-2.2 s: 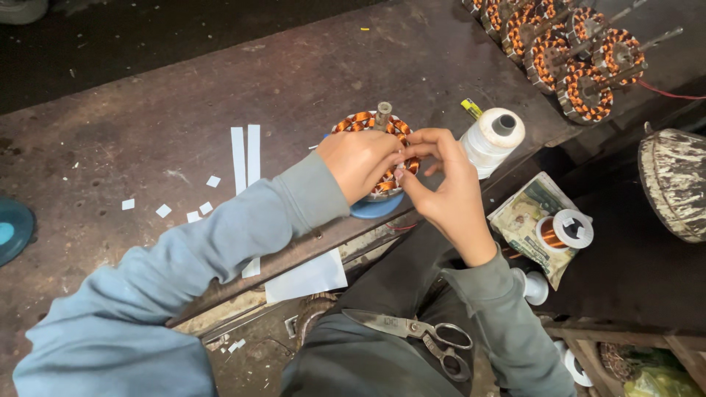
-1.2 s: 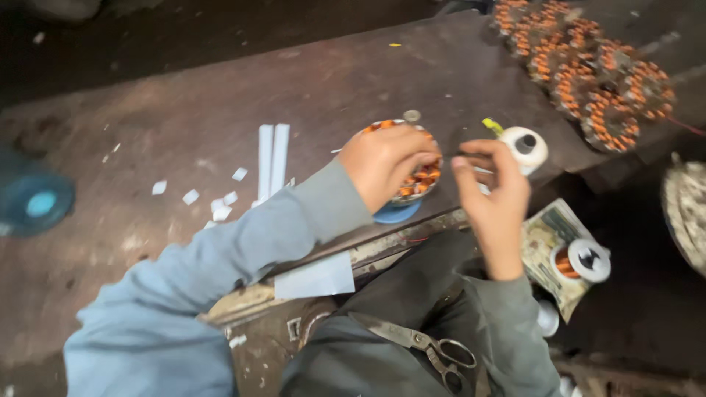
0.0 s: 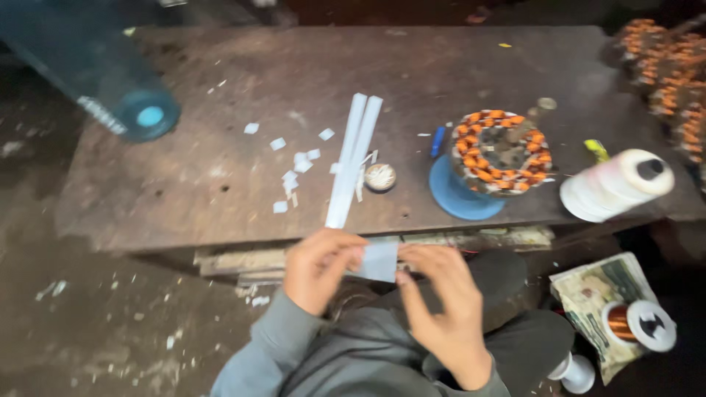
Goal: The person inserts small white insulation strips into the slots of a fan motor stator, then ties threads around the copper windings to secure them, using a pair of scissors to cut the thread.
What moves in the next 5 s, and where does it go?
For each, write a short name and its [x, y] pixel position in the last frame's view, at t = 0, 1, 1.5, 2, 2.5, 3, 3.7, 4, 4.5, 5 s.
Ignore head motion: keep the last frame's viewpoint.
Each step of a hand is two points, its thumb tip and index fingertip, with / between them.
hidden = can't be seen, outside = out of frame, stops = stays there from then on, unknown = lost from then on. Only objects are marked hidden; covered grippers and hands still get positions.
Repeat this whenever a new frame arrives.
small white insulation paper square: hidden [442, 263] [442, 272] [480, 271] [481, 258] [543, 202] [523, 180] [528, 176] [522, 174] hidden
left hand: [354, 252]/[359, 243] [434, 258]/[437, 252] [438, 260]/[439, 271] [469, 268]/[477, 262] [477, 250]/[475, 247] [510, 164]/[516, 143] [537, 160]/[535, 159] [539, 155]/[543, 154] [533, 149]/[530, 151] [533, 148]/[529, 152]
right hand: [404, 274]/[408, 258] [445, 269]/[458, 263] [467, 300]/[464, 269] [488, 273]/[500, 266] [487, 270]/[512, 259] [545, 215]/[580, 217] [523, 183]/[546, 185] [529, 183]/[552, 188] [524, 182]/[548, 186] [514, 174]/[539, 172]

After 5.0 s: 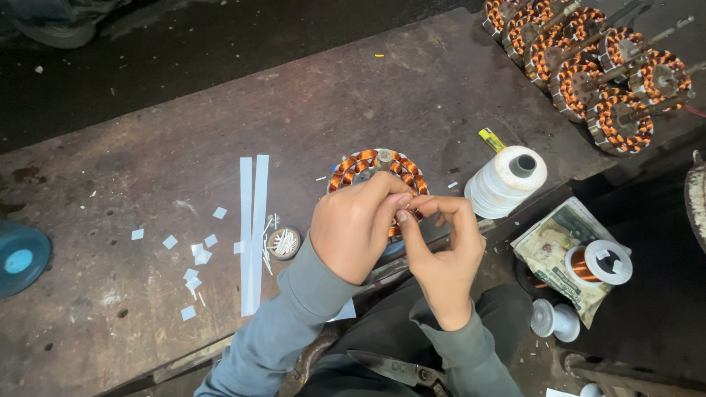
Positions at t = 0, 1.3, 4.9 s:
copper-wound fan stator: [378, 185] [381, 184] [402, 159]
left hand: [403, 194]/[402, 197] [399, 209]/[402, 195] [414, 201]/[449, 183]

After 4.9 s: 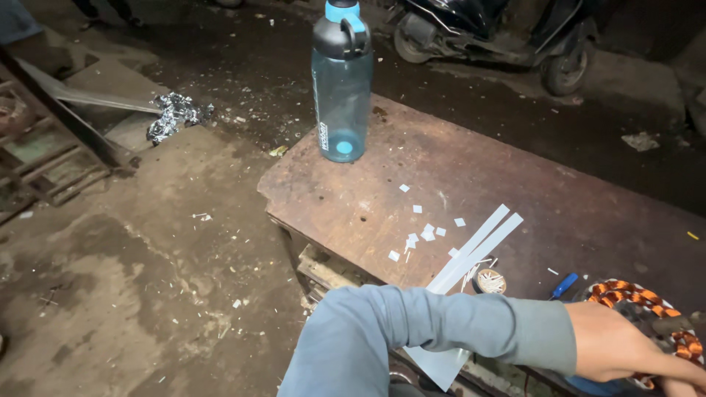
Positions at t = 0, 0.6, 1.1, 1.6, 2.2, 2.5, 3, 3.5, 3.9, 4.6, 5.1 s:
copper-wound fan stator: [640, 325] [626, 335] [610, 336] [605, 329] [604, 333] [606, 333] [605, 335] stops
left hand: [633, 363]/[704, 384] [662, 374]/outside [665, 384]/outside outside [659, 394]/outside outside [645, 392]/outside [659, 386]/outside [659, 390]/outside [660, 395]/outside [648, 395]/outside

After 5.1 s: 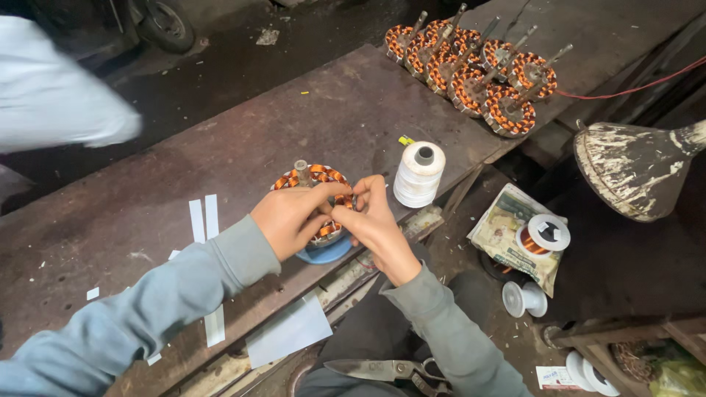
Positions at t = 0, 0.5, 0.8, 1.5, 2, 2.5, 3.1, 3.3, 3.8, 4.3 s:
left hand: [327, 222]/[348, 189] [328, 208]/[330, 201] [330, 210]/[329, 204] [319, 200]/[322, 189] [298, 234]/[301, 217] [344, 236]/[355, 225] [337, 202]/[347, 196] [348, 201]/[356, 187] [342, 223]/[350, 218] [292, 203]/[289, 201]
right hand: [336, 210]/[354, 192] [366, 228]/[373, 210] [368, 229]/[373, 215] [362, 226]/[367, 210] [335, 210]/[347, 179] [355, 194]/[367, 175] [351, 189]/[360, 165] [353, 181]/[359, 157] [348, 159]/[352, 143] [359, 168]/[363, 156]

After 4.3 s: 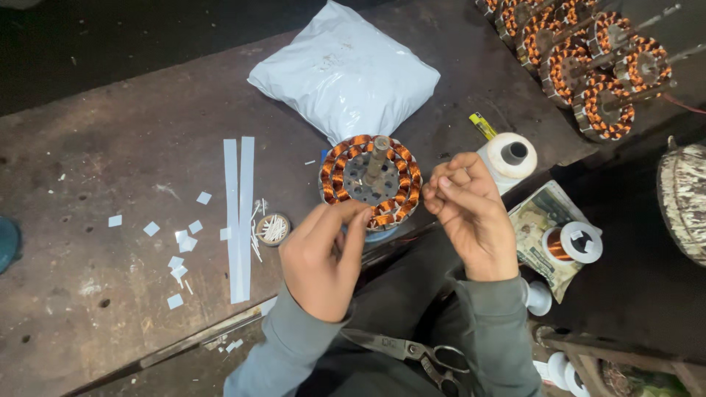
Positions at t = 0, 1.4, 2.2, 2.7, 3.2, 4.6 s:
left hand: [364, 216]/[361, 212] [397, 246]/[408, 240] [418, 262]/[412, 250] [408, 261]/[417, 257] [414, 264]/[414, 253] [413, 256]/[412, 244]
right hand: [444, 181]/[453, 167] [431, 205]/[447, 184] [436, 218]/[446, 212] [434, 227]/[446, 220] [414, 236]/[428, 223] [416, 237]/[430, 221]

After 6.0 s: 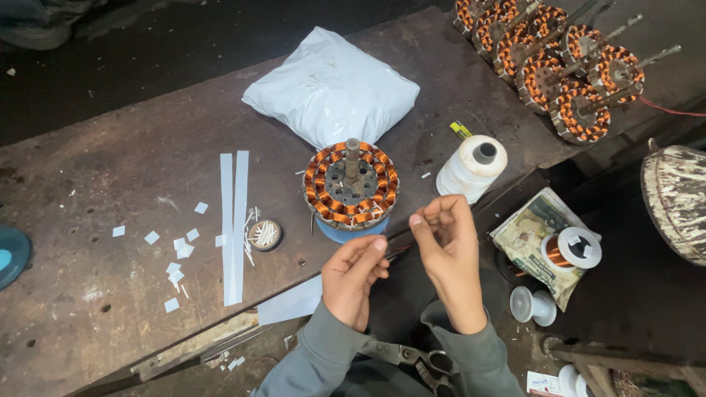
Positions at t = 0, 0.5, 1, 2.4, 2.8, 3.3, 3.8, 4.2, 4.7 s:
left hand: [377, 246]/[383, 238] [380, 247]/[385, 237] [374, 251]/[375, 240] [377, 243]/[376, 222] [377, 217]/[381, 210] [364, 215]/[374, 206] [360, 211]/[372, 203] [368, 214]/[369, 205] [369, 214]/[370, 209]
right hand: [413, 219]/[427, 215] [390, 250]/[398, 233] [409, 221]/[423, 221] [403, 223]/[419, 211] [397, 209]/[419, 201] [391, 192]/[413, 187] [382, 210]/[408, 208] [373, 214]/[397, 211] [437, 173]/[456, 170]

